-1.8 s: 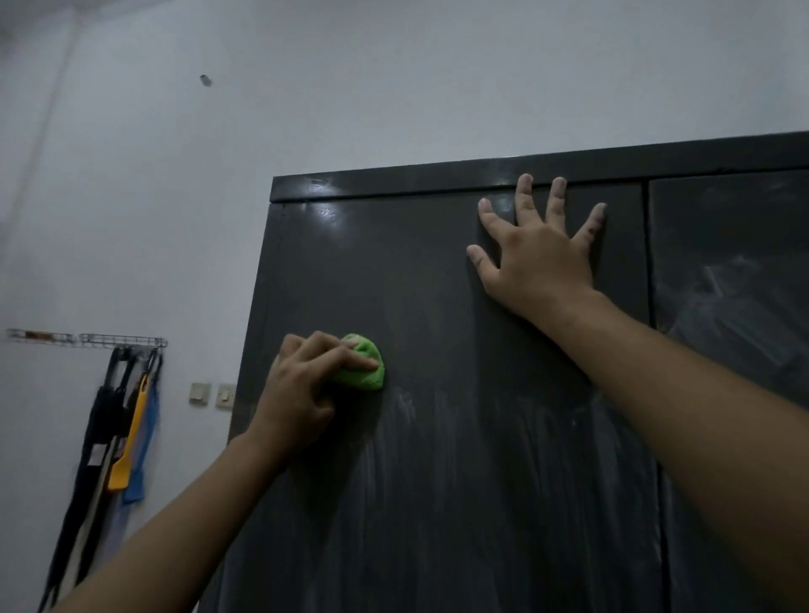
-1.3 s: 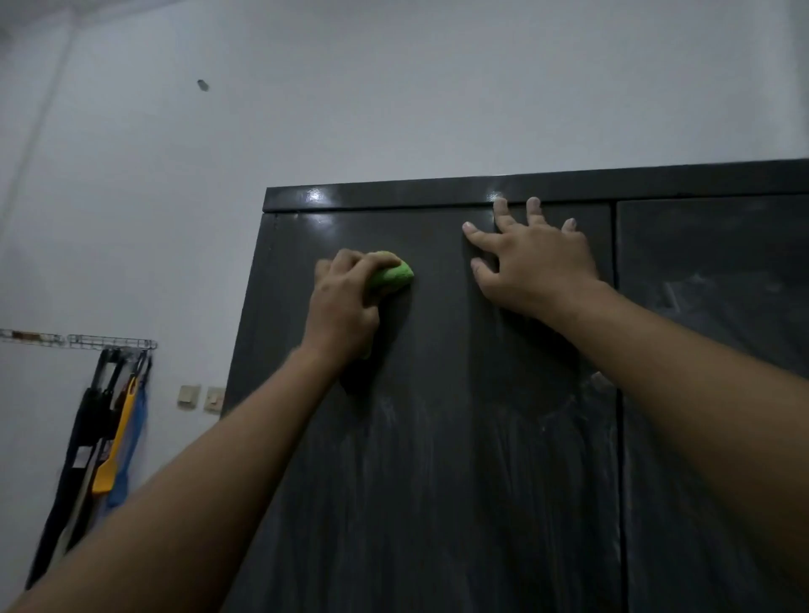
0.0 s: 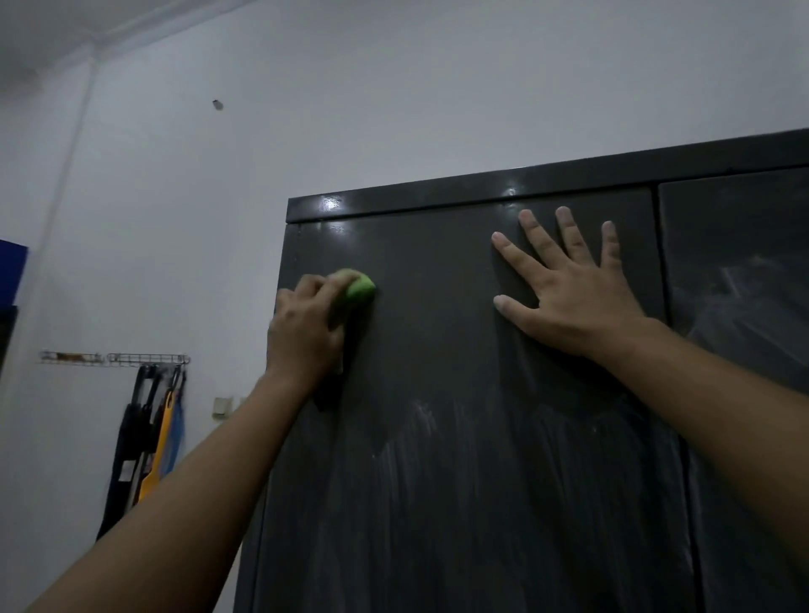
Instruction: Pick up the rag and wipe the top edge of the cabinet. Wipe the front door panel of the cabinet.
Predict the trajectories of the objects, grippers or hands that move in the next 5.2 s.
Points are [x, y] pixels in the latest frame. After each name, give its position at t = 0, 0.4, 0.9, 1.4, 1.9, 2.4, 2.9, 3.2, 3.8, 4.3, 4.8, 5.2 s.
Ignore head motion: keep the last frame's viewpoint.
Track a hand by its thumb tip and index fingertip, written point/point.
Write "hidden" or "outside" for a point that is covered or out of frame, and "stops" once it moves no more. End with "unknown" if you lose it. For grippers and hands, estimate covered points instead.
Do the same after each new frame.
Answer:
green rag with black trim: [350, 291] [316, 270] [317, 322] [539, 305] [548, 244] [652, 282] [689, 198] outside [786, 187] [771, 298] [665, 218] [718, 310]
left hand: [335, 316]/[351, 270] [308, 278]/[310, 243] [317, 319]/[308, 295] [529, 336]/[538, 287] [533, 256]/[538, 215] [649, 317]/[667, 251] [701, 177]/[672, 159] [807, 152]/[800, 140] [661, 184]/[641, 133] [636, 171]/[637, 127] [607, 172]/[621, 139] [616, 175]/[627, 137]
right hand: [496, 293]/[499, 228] [493, 295]/[500, 228] [496, 302]/[497, 228] [683, 211]/[627, 182] [664, 214]/[629, 169] [724, 213]/[664, 201] [793, 227]/[724, 183] [808, 212]/[792, 103] [789, 228]/[751, 175] [793, 317]/[744, 291] [685, 227]/[652, 214] [749, 307]/[690, 308]

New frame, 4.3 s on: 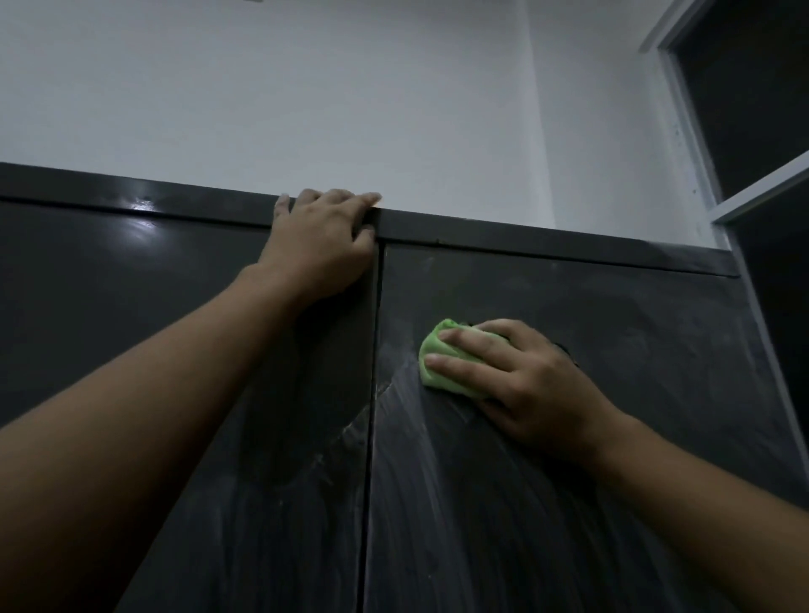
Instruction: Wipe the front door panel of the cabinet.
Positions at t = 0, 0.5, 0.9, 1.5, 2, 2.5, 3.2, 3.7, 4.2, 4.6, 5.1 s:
green rag with black trim: [453, 358] [380, 273] [410, 367] [428, 351] [599, 295] [572, 263] [700, 268] [743, 290] [770, 368] [736, 356] [694, 344]
left hand: [367, 225]/[374, 186] [348, 221]/[366, 194] [351, 224]/[368, 193] [352, 237]/[368, 191] [486, 254]/[499, 220] [524, 251]/[523, 213] [556, 262]/[550, 216] stops
right hand: [465, 377]/[436, 350] [390, 284]/[375, 268] [431, 366]/[391, 364] [432, 361]/[405, 345] [604, 302]/[591, 267] [585, 271]/[563, 247] [715, 260]/[702, 234] [754, 272]/[721, 249] [775, 364]/[735, 338] [747, 357]/[715, 323] [703, 349]/[674, 316]

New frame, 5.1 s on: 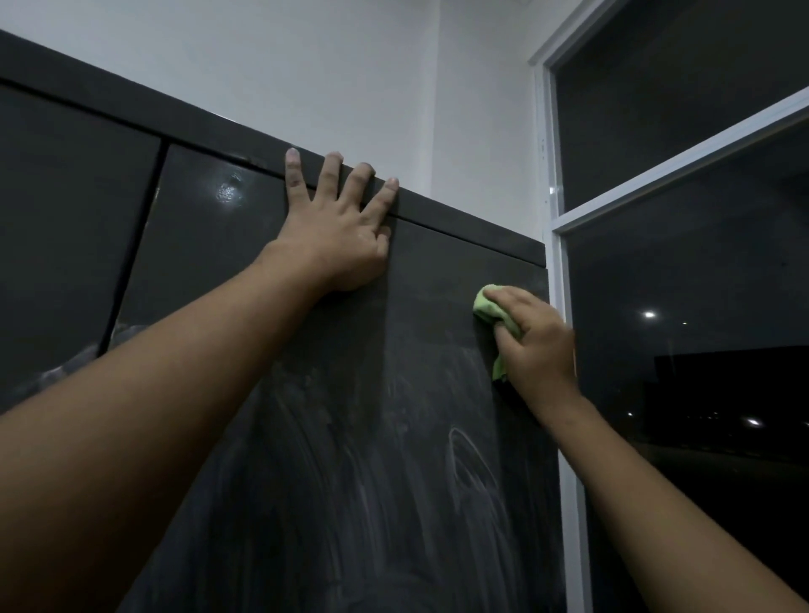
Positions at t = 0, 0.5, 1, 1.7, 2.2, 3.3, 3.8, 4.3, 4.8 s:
green rag with black trim: [497, 320] [511, 334] [496, 315] [468, 304] [395, 370] [154, 300] [150, 306] [260, 300] [286, 369]
left hand: [389, 218]/[392, 166] [388, 218]/[391, 169] [388, 221]/[391, 171] [387, 224]/[389, 171] [372, 235]/[384, 180] [144, 211]/[205, 197] [148, 245]/[218, 210] [151, 253]/[219, 212] [145, 256]/[217, 214]
right hand: [502, 325]/[486, 292] [521, 342]/[499, 309] [496, 315]/[479, 288] [464, 306]/[458, 280] [416, 384]/[389, 362] [172, 319]/[154, 293] [153, 325]/[143, 307] [262, 309]/[244, 272] [280, 386]/[263, 363]

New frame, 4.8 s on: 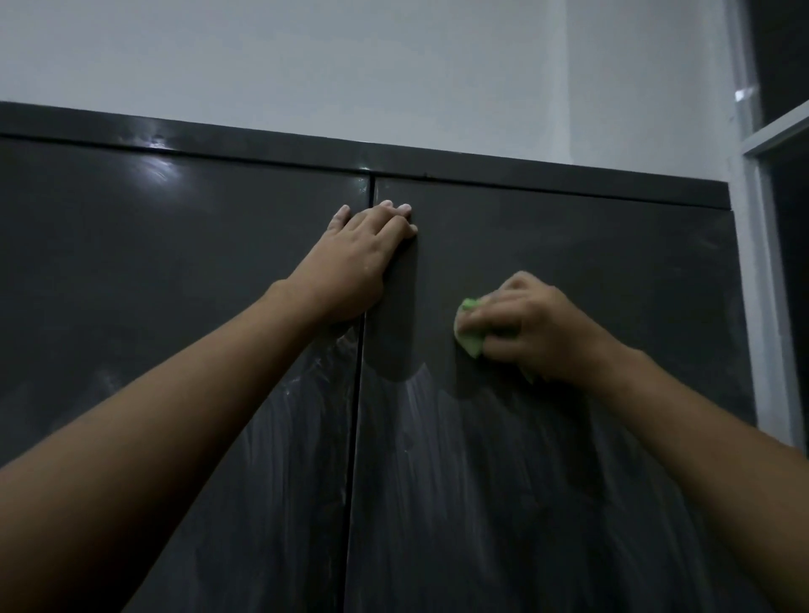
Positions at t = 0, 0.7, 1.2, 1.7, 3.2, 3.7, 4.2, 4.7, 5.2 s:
green rag with black trim: [477, 329] [466, 330] [577, 312] [451, 420] [652, 247] [557, 315] [525, 403] [734, 313] [762, 376]
left hand: [375, 258]/[412, 220] [394, 274]/[417, 233] [438, 289]/[452, 258] [431, 284]/[444, 255] [535, 248]/[562, 215] [521, 248]/[547, 217] [524, 254]/[555, 224] [541, 280]/[573, 257] [590, 299]/[605, 273]
right hand: [474, 341]/[458, 326] [476, 341]/[454, 317] [589, 313]/[577, 280] [468, 426]/[439, 408] [650, 252]/[644, 215] [573, 317]/[549, 297] [544, 406]/[520, 407] [719, 298]/[715, 271] [761, 378]/[734, 345]

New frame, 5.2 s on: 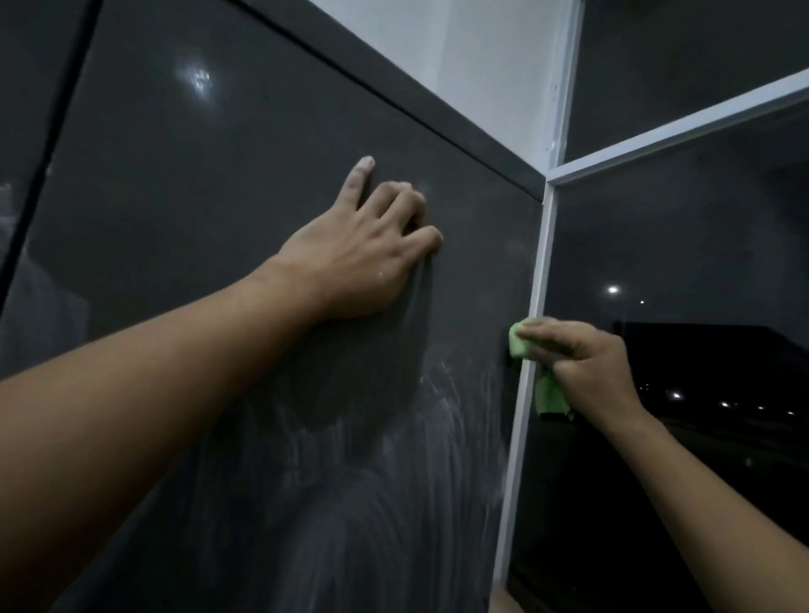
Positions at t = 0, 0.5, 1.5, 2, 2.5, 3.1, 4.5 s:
green rag with black trim: [532, 355] [483, 318] [468, 324] [494, 359] [490, 469] [444, 451] [255, 392]
left hand: [414, 249]/[435, 226] [408, 248]/[420, 230] [407, 259]/[422, 226] [411, 263]/[421, 234] [414, 264]/[423, 228] [412, 263]/[420, 227] [285, 222]/[314, 165]
right hand: [530, 358]/[520, 326] [487, 329]/[479, 301] [479, 325]/[456, 307] [498, 353]/[483, 335] [494, 464]/[479, 456] [450, 449]/[436, 431] [258, 422]/[251, 362]

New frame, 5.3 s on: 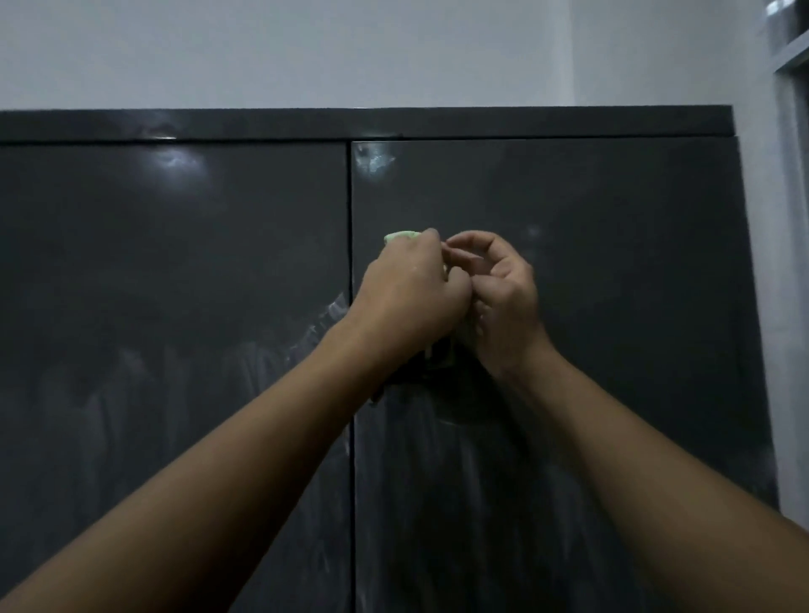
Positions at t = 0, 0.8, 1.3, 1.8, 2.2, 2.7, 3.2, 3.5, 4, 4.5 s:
green rag with black trim: [404, 240] [319, 213] [330, 254] [298, 330] [322, 195] [315, 332] [329, 185] [348, 254] [253, 367] [106, 255]
left hand: [455, 264]/[452, 252] [340, 247]/[335, 212] [337, 272]/[334, 237] [292, 346]/[305, 319] [333, 205]/[317, 164] [311, 357]/[333, 327] [323, 192]/[324, 158] [341, 278]/[351, 235] [232, 382]/[264, 355] [85, 276]/[100, 235]
right hand: [453, 289]/[445, 253] [363, 207]/[354, 154] [374, 202]/[353, 156] [363, 212]/[356, 161] [361, 210]/[354, 161] [376, 208]/[356, 168] [379, 210]/[359, 164] [386, 207]/[361, 166] [359, 207]/[358, 172] [223, 271]/[201, 222]

